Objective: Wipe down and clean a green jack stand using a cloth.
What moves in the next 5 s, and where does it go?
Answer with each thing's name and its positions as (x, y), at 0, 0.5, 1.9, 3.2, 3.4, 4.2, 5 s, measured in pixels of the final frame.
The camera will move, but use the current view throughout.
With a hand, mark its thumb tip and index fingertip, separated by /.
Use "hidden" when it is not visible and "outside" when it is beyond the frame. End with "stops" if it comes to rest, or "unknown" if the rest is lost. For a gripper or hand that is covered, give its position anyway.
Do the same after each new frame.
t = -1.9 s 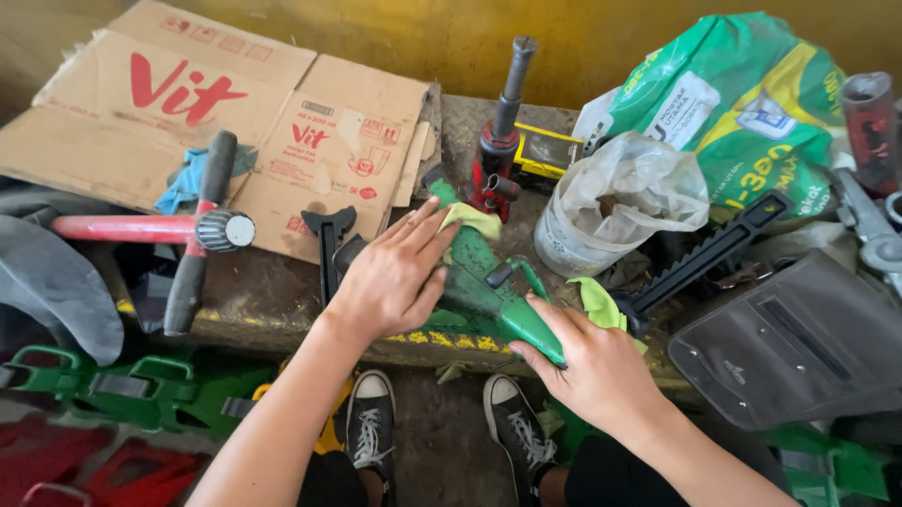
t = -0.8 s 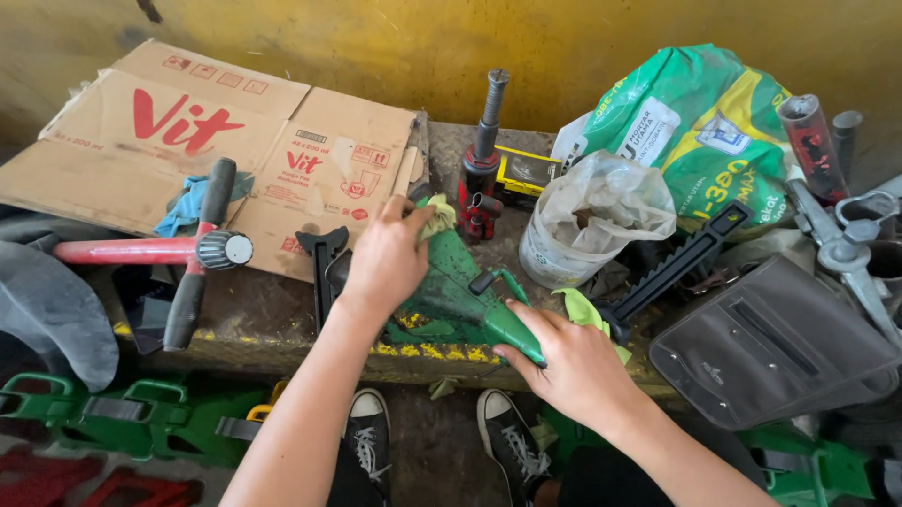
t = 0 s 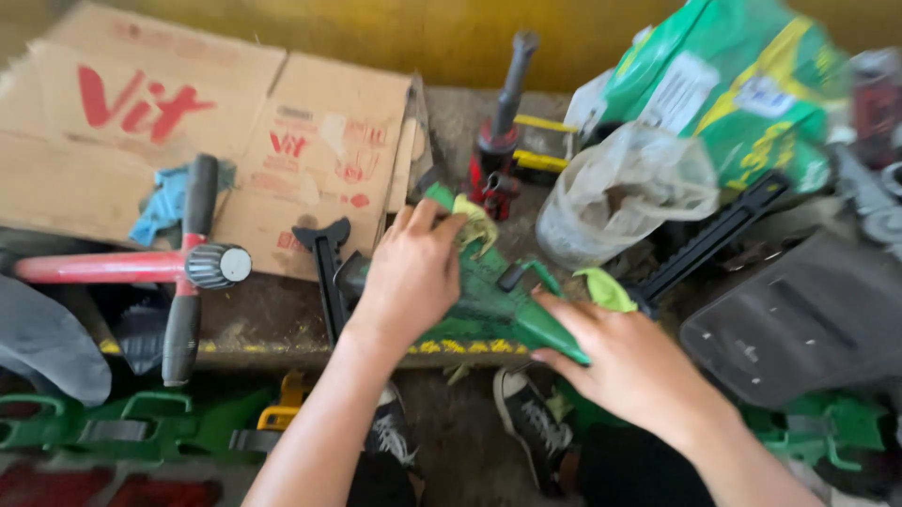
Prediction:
green metal jack stand: (476, 289) (473, 289) (484, 278) (471, 266) (469, 267) (468, 266) (479, 275)
dirty pale yellow-green wiping cloth: (474, 224) (465, 204) (500, 253) (371, 247) (385, 228) (358, 274) (464, 293)
left hand: (447, 251)/(461, 218) (441, 223)/(449, 198) (515, 283)/(518, 263) (377, 266)/(369, 258) (434, 252)/(407, 247) (338, 300)/(348, 275) (465, 295)/(460, 228)
right hand: (539, 362)/(531, 297) (534, 357)/(533, 292) (509, 312)/(560, 251) (516, 300)/(536, 270) (517, 301)/(534, 272) stops

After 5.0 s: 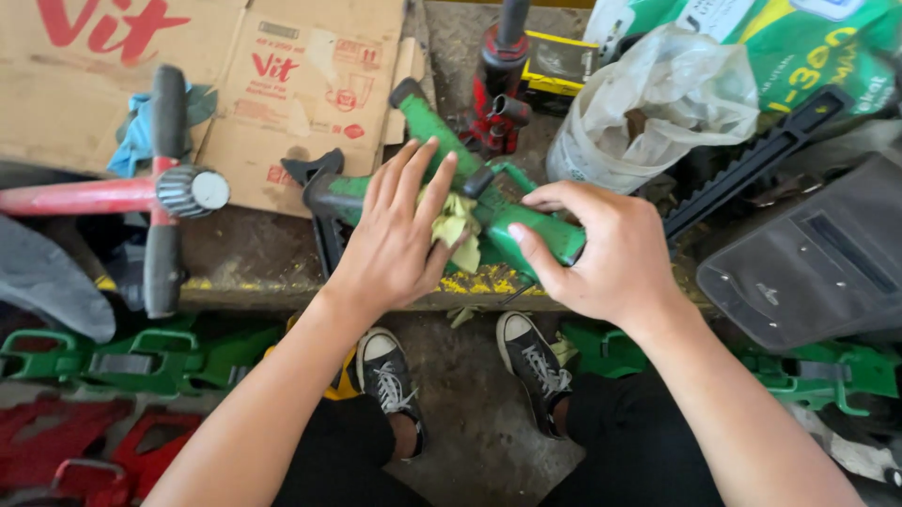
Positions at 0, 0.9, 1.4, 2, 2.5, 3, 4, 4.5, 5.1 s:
green metal jack stand: (472, 208) (462, 207) (493, 218) (427, 187) (462, 196) (455, 194) (450, 202) (442, 206) (451, 183)
dirty pale yellow-green wiping cloth: (457, 230) (460, 115) (511, 145) (531, 208) (543, 167) (512, 180) (499, 182) (489, 211) (464, 214)
left hand: (458, 231)/(448, 152) (453, 116)/(442, 83) (496, 148)/(526, 95) (538, 197)/(498, 124) (496, 263)/(501, 144) (491, 258)/(497, 136) (499, 266)/(501, 141) (501, 267)/(501, 148) (469, 214)/(486, 128)
right hand: (514, 233)/(530, 206) (515, 233)/(529, 205) (500, 226)/(540, 131) (520, 197)/(523, 166) (530, 164)/(533, 149) (529, 173)/(515, 140) (520, 186)/(510, 173) (486, 228)/(474, 202) (480, 274)/(466, 261)

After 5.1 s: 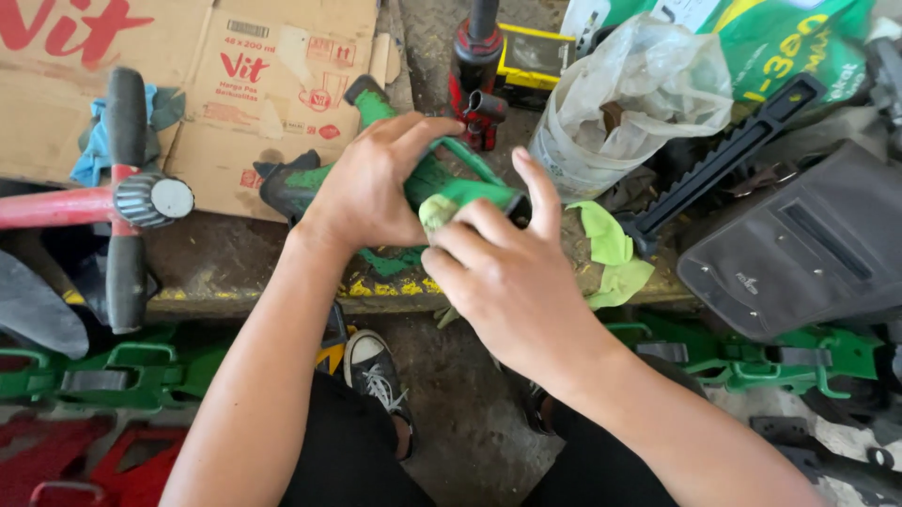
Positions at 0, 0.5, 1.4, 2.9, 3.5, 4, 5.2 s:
green metal jack stand: (426, 183) (397, 175) (398, 171) (397, 178) (404, 182) (419, 204) (404, 187)
dirty pale yellow-green wiping cloth: (438, 214) (465, 227) (497, 201) hidden (475, 151) (453, 151) hidden
left hand: (445, 213)/(456, 126) (444, 223)/(419, 105) (450, 224)/(409, 96) (456, 234)/(411, 106) (465, 236)/(415, 102) (485, 256)/(428, 88) (465, 239)/(378, 60)
right hand: (457, 273)/(443, 261) (484, 261)/(482, 249) (503, 232)/(514, 208) (515, 160)/(475, 155) (475, 160)/(465, 142) (455, 163)/(446, 123) (482, 150)/(469, 155)

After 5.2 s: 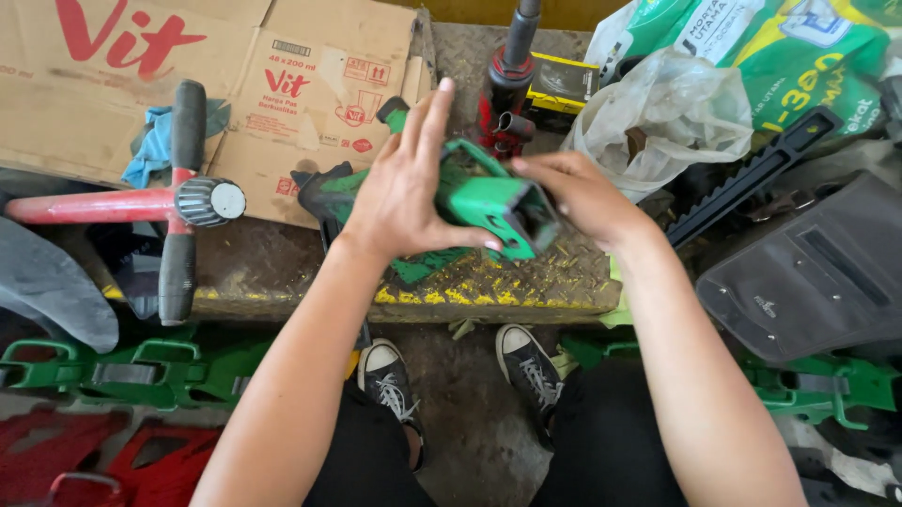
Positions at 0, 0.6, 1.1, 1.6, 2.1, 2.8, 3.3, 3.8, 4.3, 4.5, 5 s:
green metal jack stand: (448, 197) (447, 198) (435, 182) (466, 205) (427, 205) (404, 186) (476, 224) (476, 244) (461, 265) (458, 271) (452, 272)
dirty pale yellow-green wiping cloth: hidden (483, 174) hidden hidden hidden hidden (549, 200) (543, 210) (567, 159) (579, 161) (589, 170)
left hand: (501, 250)/(435, 80) (501, 259)/(458, 88) (484, 234)/(447, 116) (531, 263)/(492, 141) (546, 308)/(510, 182) (516, 285)/(489, 209) (524, 346)/(515, 286) (518, 360)/(473, 320) (488, 388)/(448, 354) (474, 388)/(435, 350) (465, 388)/(436, 351)
right hand: (518, 166)/(503, 171) (510, 173)/(487, 183) (498, 220)/(499, 188) (498, 217)/(490, 200) (484, 234)/(473, 213) (465, 197)/(445, 216) (531, 194)/(520, 199) (522, 206)/(530, 209) (553, 166)/(545, 136) (564, 152)/(573, 183) (570, 161)/(590, 213)

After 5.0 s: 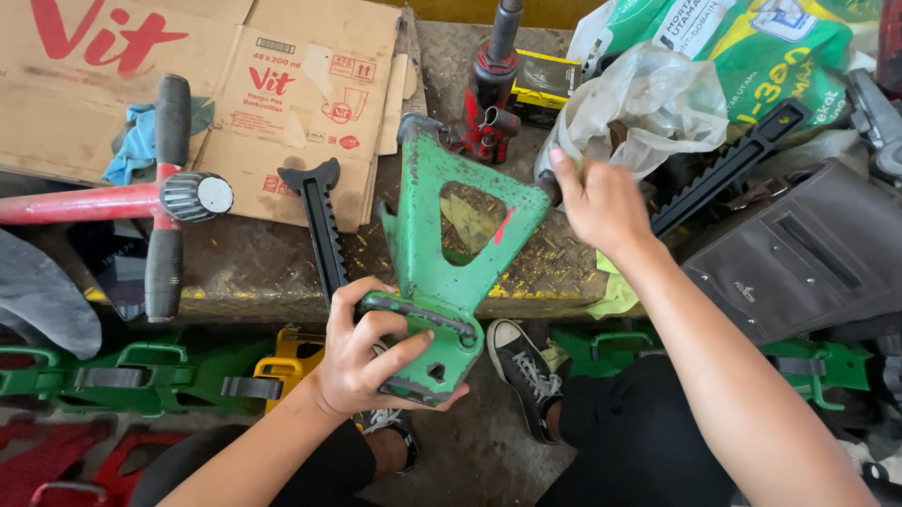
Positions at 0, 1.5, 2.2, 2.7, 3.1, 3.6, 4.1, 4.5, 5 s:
green metal jack stand: (444, 261) (426, 255) (422, 270) (413, 266) (417, 249) (418, 260) (426, 254) (423, 261) (415, 254)
dirty pale yellow-green wiping cloth: (575, 163) (500, 165) (432, 143) (389, 128) (417, 236) (469, 210) (471, 174) (398, 157) (451, 254)
left hand: (458, 376)/(429, 338) (456, 367)/(418, 321) (457, 366)/(414, 318) (459, 361)/(413, 305) (458, 365)/(412, 309) (455, 348)/(402, 289) (453, 353)/(409, 296) (455, 356)/(411, 301) (454, 361)/(409, 303)
right hand: (556, 154)/(576, 206) (509, 187)/(501, 170) (376, 142)/(373, 138) (379, 127)/(374, 125) (450, 263)/(393, 259) (493, 230)/(471, 200) (479, 173)/(473, 153) (406, 161)/(398, 142) (457, 269)/(440, 250)

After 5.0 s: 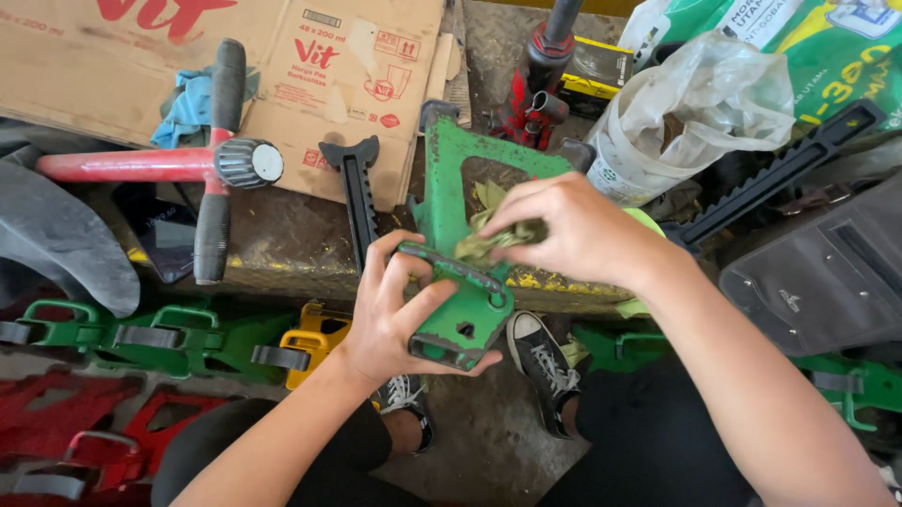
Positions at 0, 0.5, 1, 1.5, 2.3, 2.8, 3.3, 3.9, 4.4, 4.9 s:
green metal jack stand: (462, 237) (474, 231) (471, 223) (477, 225) (481, 225) (461, 235) (464, 234) (483, 229) (477, 234) (477, 234)
dirty pale yellow-green wiping cloth: (496, 239) (461, 241) (480, 260) (463, 260) (483, 319) (514, 233) (561, 184) (438, 314) (452, 307) (483, 230)
left hand: (494, 348)/(455, 285) (496, 345)/(462, 268) (494, 342)/(463, 253) (497, 335)/(449, 247) (478, 339)/(456, 245) (498, 333)/(467, 240) (500, 341)/(470, 276) (475, 308)/(435, 235) (487, 353)/(450, 240) (496, 339)/(463, 225)
right hand: (501, 255)/(485, 235) (481, 255)/(465, 236) (451, 302)/(453, 255) (464, 290)/(465, 260) (497, 379)/(486, 367) (556, 216)/(531, 202) (583, 164)/(588, 143) (452, 366)/(431, 350) (494, 355)/(459, 333) (508, 256)/(489, 232)

